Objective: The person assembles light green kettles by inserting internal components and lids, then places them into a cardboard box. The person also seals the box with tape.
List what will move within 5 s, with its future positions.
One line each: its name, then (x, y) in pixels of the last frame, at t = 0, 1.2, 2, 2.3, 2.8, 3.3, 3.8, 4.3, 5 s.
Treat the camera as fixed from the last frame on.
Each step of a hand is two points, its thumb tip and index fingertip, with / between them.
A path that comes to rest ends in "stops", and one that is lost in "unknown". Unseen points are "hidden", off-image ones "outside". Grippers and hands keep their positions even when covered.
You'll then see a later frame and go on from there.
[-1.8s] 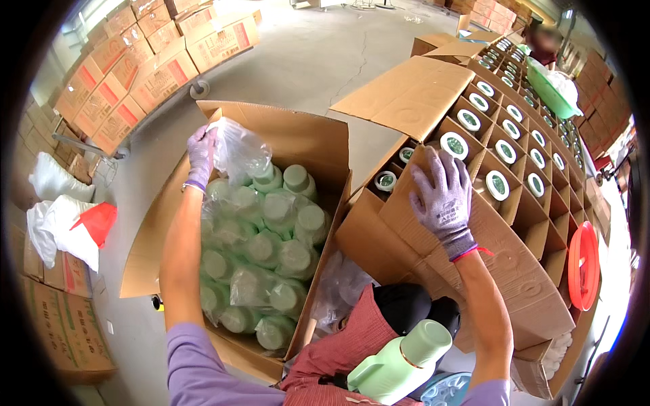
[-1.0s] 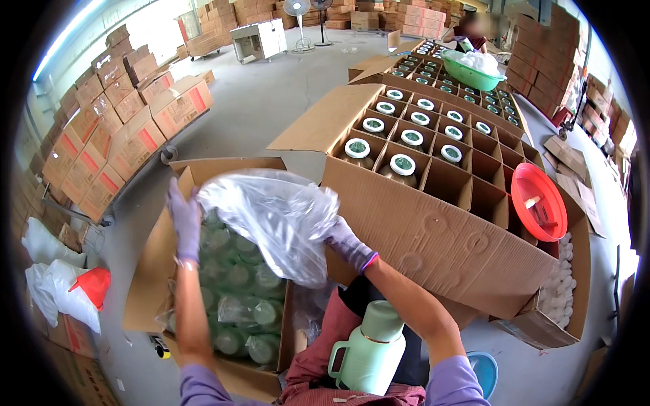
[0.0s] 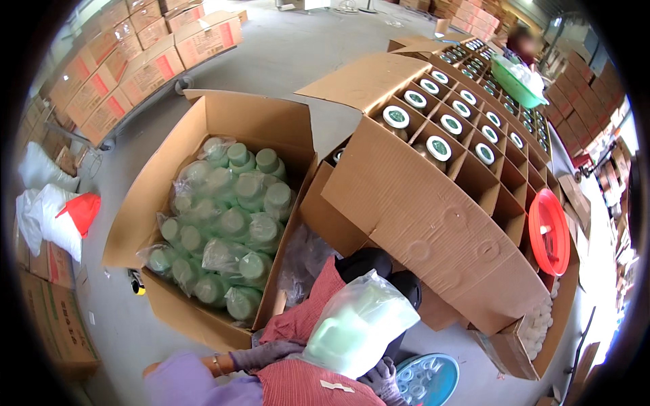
light green kettle: (355, 330) (263, 162) (291, 170) stops
clear plastic bag: (361, 323) (258, 156) (292, 167) stops
light green kettle: (272, 170) (272, 170) (264, 166) (260, 167) (265, 143) (364, 347) (384, 354) (388, 342) (426, 335)
light green cup lid: (267, 159) (267, 159) (265, 158) (257, 158) (226, 110) (365, 299) (392, 306) (516, 257) (565, 241)
left hand: (300, 356)/(311, 343) (286, 176)/(284, 180) (271, 169)/(261, 154) (265, 172)/(254, 152) (220, 128)/(220, 103) (354, 278)/(377, 272) (358, 308)/(369, 291) (369, 301)/(382, 281) (388, 321)/(403, 271)
right hand: (359, 379)/(361, 371) (362, 141)/(358, 119) (364, 147)/(361, 107) (362, 145)/(358, 107) (343, 147)/(350, 103) (370, 321)/(368, 284) (383, 304)/(410, 275) (488, 257)/(516, 237) (558, 234)/(565, 235)

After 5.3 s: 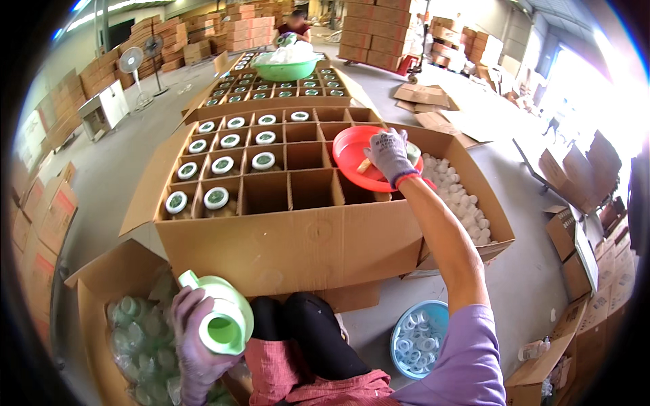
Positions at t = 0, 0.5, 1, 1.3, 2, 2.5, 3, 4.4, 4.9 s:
light green kettle: (219, 313) (229, 317) (228, 322) (229, 320) (230, 325) (225, 323) (227, 325) (283, 352) (297, 357)
small yellow-handled knife: (366, 164) (349, 125) (284, 324) (285, 320) (302, 343) (293, 366) (280, 386) (363, 169) (363, 169)
round green kettle base with black plug: hidden hidden hidden hidden hidden hidden hidden (263, 320) (278, 338)
left hand: (243, 347)/(209, 306) (251, 339)/(223, 305) (268, 342)/(254, 307) (276, 342)/(264, 308) (285, 340)/(265, 323) (276, 345)/(260, 332) (271, 348)/(243, 335) (237, 349)/(235, 336) (233, 335)/(238, 323)
right hand: (367, 153)/(375, 148) (350, 146)/(356, 138) (312, 329)/(296, 314) (315, 330)/(303, 310) (312, 346)/(312, 343) (304, 365)/(309, 376) (281, 377)/(264, 386) (283, 350)/(279, 335) (306, 341)/(300, 327)

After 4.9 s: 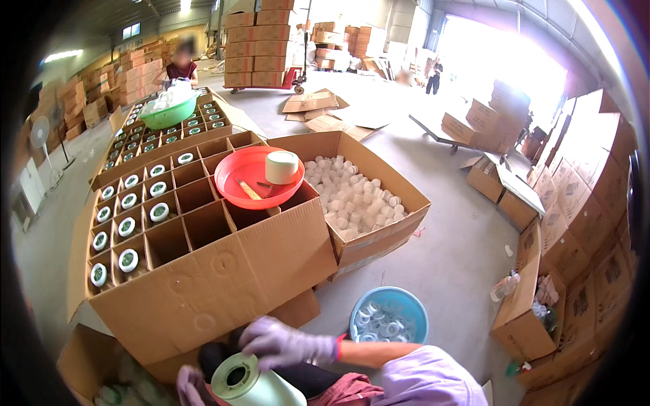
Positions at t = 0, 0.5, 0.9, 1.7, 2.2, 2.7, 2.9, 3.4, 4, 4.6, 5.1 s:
light green kettle: (262, 388) (262, 389) (272, 397) (257, 393) (247, 396) (246, 391) (254, 394) (254, 394) (254, 394) outside (204, 398)
round green kettle base with black plug: (236, 376) (237, 371) (234, 373) (173, 346) (172, 275) (192, 224) stops
silver glass flask liner: (129, 262) (129, 262) (129, 262) (129, 262) (129, 262) (129, 270) (138, 253) (155, 333) (206, 361) (210, 370) (215, 379)
left hand: (194, 385)/(195, 373) (183, 383)/(189, 369) (235, 396)/(208, 361) (169, 373)/(170, 350) (218, 363)/(201, 345) (227, 365)/(223, 350) (185, 359)/(185, 345) (138, 351)/(149, 325) (190, 360)/(179, 338) outside outside/(213, 394)
right hand: (259, 369)/(249, 358) (262, 351)/(253, 335) (248, 374)/(231, 346) (200, 356)/(182, 327) (180, 278)/(174, 249) (135, 270)/(123, 256) (127, 256)/(120, 240) (168, 346)/(138, 317) (261, 357)/(247, 345) outside/(235, 377) (227, 404)/(188, 353)

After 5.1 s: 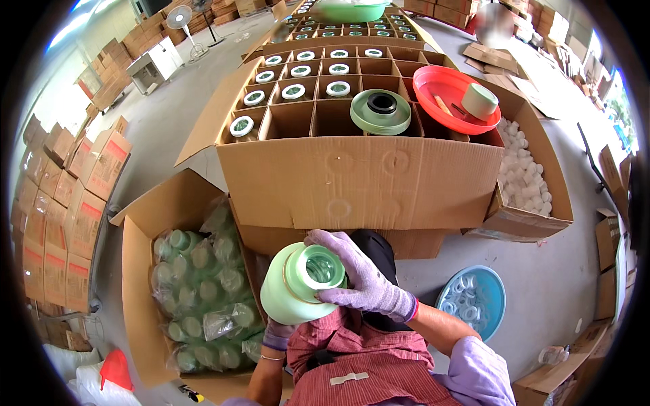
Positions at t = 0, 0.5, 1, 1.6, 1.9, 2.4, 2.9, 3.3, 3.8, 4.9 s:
light green kettle: (300, 284) (344, 305) (340, 314) (340, 314) (340, 314) (340, 314) (349, 323) (347, 321) (358, 324) (379, 281)
round green kettle base with black plug: (381, 111) (381, 111) (341, 123) (333, 216) (320, 223) (349, 249) (344, 282) (347, 288) (381, 305) (420, 275)
silver glass flask liner: (320, 269) (344, 293) (340, 296) (340, 296) (340, 296) (340, 296) hidden hidden hidden hidden
left hand: (280, 291)/(295, 280) (350, 291)/(340, 277) (317, 220)/(328, 203) (339, 243)/(332, 206) (312, 231)/(318, 206) (352, 284)/(353, 251) (342, 308)/(352, 280) (347, 314)/(356, 286) (346, 298)/(347, 281) (355, 274)/(360, 258)
right hand: (319, 301)/(315, 233) (386, 266)/(386, 256) (354, 143)/(336, 117) (336, 229)/(330, 198) (336, 244)/(328, 206) (359, 254)/(348, 244) (347, 266)/(343, 250) (348, 277)/(343, 263) (383, 314)/(378, 279) (418, 252)/(408, 228)

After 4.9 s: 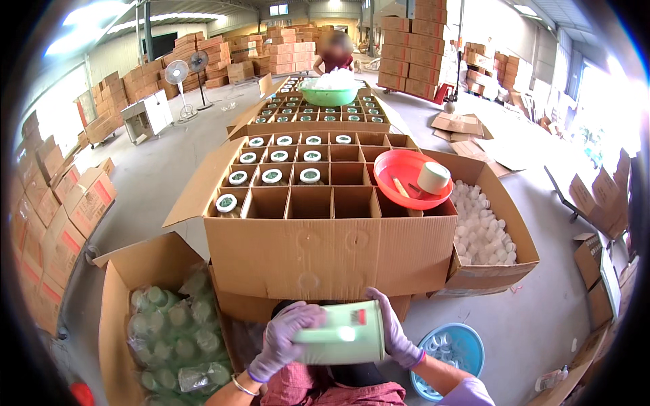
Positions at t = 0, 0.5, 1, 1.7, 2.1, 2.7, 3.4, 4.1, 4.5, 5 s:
light green kettle: (338, 333) (342, 334) (340, 326) (284, 335) (282, 334) (275, 331) (275, 337) (313, 367) (300, 358) (285, 292)
light green cup lid: (434, 178) (434, 178) (434, 178) (434, 178) (434, 178) (434, 178) (434, 178) (434, 178) (412, 167) (409, 160)
round green kettle base with black plug: (379, 331) (379, 327) (374, 323) (310, 325) (308, 324) (300, 321) (305, 335) (324, 343) (288, 324) hidden
red-handled metal key tool: (415, 190) (415, 190) (415, 190) (413, 191) (412, 191) (412, 174) (303, 305) (317, 328) (369, 265) (418, 192)
left hand: (321, 334)/(324, 320) (322, 333)/(325, 321) (310, 320)/(308, 310) (244, 321)/(249, 317) (243, 321)/(247, 319) (247, 321)/(254, 317) (269, 310)/(279, 319) (286, 364)/(285, 339) (266, 358)/(274, 351) (270, 335)/(276, 331)
right hand: (376, 313)/(367, 294) (378, 311)/(363, 298) (365, 316)/(360, 289) (415, 190)/(416, 191) (411, 191)/(408, 187) (399, 171)/(401, 149) (325, 331)/(315, 326) (318, 333)/(320, 323) (407, 181)/(410, 173) (396, 170)/(404, 146)

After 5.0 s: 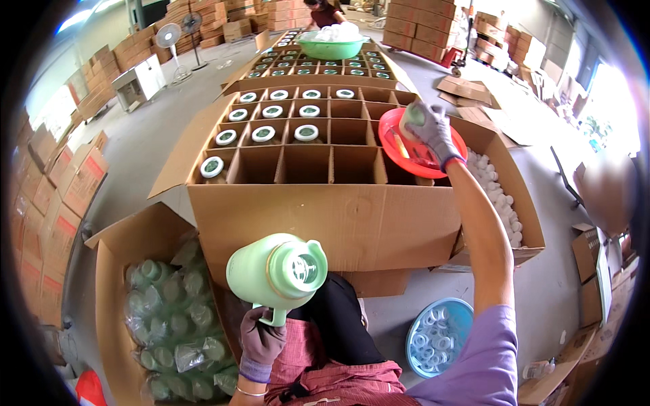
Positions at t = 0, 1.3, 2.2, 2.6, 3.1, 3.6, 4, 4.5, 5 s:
light green kettle: (272, 271) (267, 275) (285, 272) (281, 252) (254, 270) (237, 275) (263, 281) (293, 345) hidden
light green cup lid: (413, 121) (413, 145) (413, 145) (417, 143) (319, 264) (309, 281) (308, 297) (307, 312) hidden
white plastic stopper: hidden (447, 223) (360, 276) (348, 243) hidden hidden hidden hidden hidden
left hand: (259, 314)/(266, 310) (271, 310)/(268, 303) (277, 311)/(289, 301) (267, 295)/(275, 285) (250, 309)/(258, 298) (237, 314)/(249, 310) (254, 317)/(254, 299) (171, 287)/(166, 278) (141, 288)/(136, 285)
right hand: (398, 131)/(408, 105) (445, 242)/(448, 234) (351, 277)/(358, 247) (399, 141)/(416, 113) (316, 301)/(325, 240) (306, 311)/(306, 284) (320, 228)/(303, 228) (305, 303)/(296, 294) (306, 274)/(305, 273)

